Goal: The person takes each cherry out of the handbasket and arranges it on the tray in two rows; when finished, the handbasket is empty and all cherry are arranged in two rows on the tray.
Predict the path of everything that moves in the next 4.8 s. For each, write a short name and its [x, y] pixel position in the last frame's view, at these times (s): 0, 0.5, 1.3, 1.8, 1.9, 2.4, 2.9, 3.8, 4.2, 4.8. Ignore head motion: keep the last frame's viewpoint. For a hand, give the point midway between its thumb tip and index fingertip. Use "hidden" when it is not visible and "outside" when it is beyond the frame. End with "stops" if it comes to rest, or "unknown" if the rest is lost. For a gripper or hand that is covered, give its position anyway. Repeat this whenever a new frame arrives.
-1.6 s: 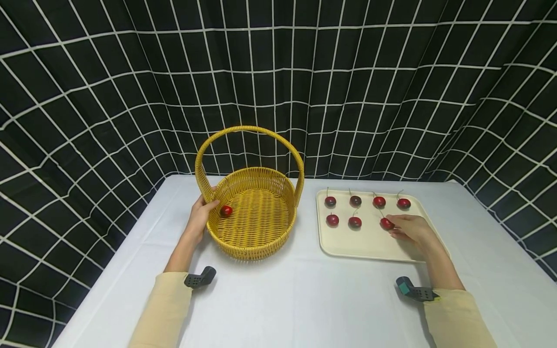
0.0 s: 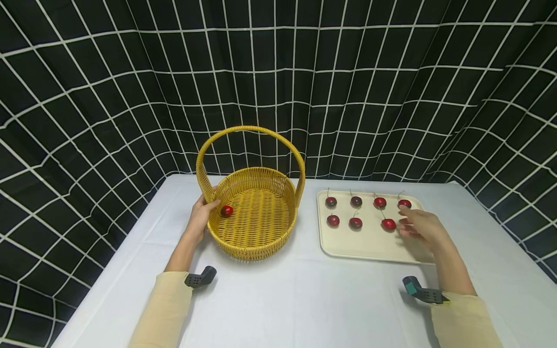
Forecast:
right hand: [406, 210] [392, 199] [361, 198] [338, 199] [334, 199] [311, 198] [292, 194] [271, 189] [261, 197] [249, 197]

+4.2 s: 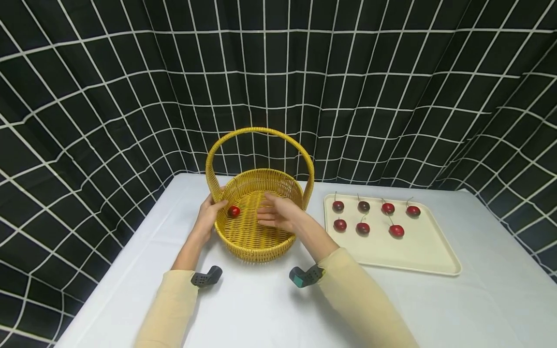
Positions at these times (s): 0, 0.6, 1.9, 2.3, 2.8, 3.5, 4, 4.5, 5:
dark red cherry: [233, 212] [233, 212] [233, 212] [227, 214] [225, 214] [229, 221] [242, 214] [252, 205] [264, 208]
right hand: [268, 199] [256, 199] [241, 206] [232, 213] [231, 214] [233, 221] [244, 213] [256, 204] [269, 207]

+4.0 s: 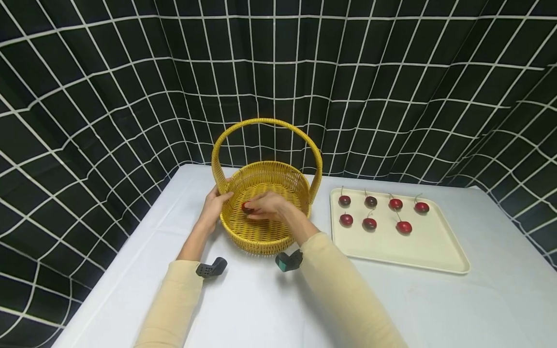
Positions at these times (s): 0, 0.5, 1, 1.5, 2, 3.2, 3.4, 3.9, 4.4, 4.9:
dark red cherry: [248, 208] [258, 199] [271, 202] [283, 221] [315, 226] [418, 223] [426, 228] [428, 232] stops
right hand: [250, 206] [262, 197] [276, 201] [288, 220] [318, 225] [422, 221] [431, 227] [437, 232] [441, 229] [446, 228]

